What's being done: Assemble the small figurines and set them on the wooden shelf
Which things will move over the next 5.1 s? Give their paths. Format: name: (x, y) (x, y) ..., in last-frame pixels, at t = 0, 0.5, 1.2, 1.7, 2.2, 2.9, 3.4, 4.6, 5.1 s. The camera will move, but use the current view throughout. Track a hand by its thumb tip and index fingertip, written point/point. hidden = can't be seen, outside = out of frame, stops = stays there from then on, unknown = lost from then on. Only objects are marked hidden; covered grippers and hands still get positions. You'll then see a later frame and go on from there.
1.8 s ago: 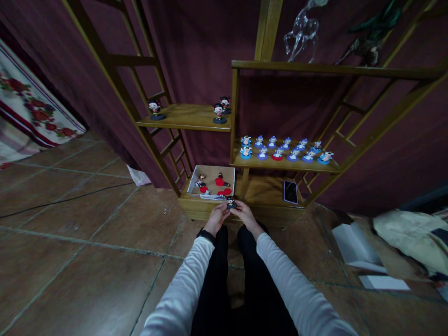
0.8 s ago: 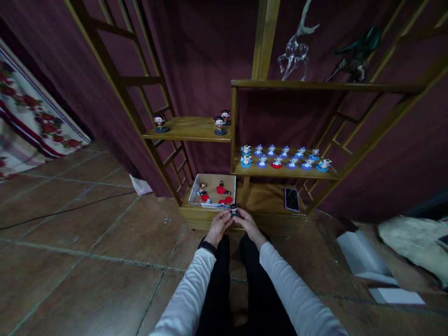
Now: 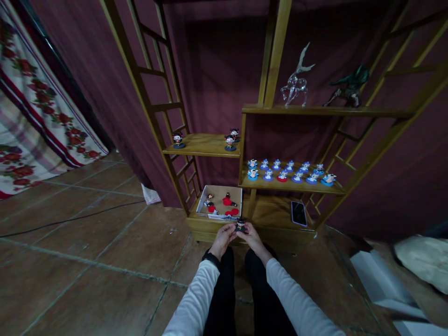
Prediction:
left hand: (236, 227)/(235, 226) (236, 228)/(236, 224) (239, 231)/(239, 224) (241, 232)/(240, 224) (242, 232)/(241, 227) (240, 235)/(241, 227) (242, 235)/(241, 225) (241, 231)/(242, 227) (238, 226)/(238, 223)

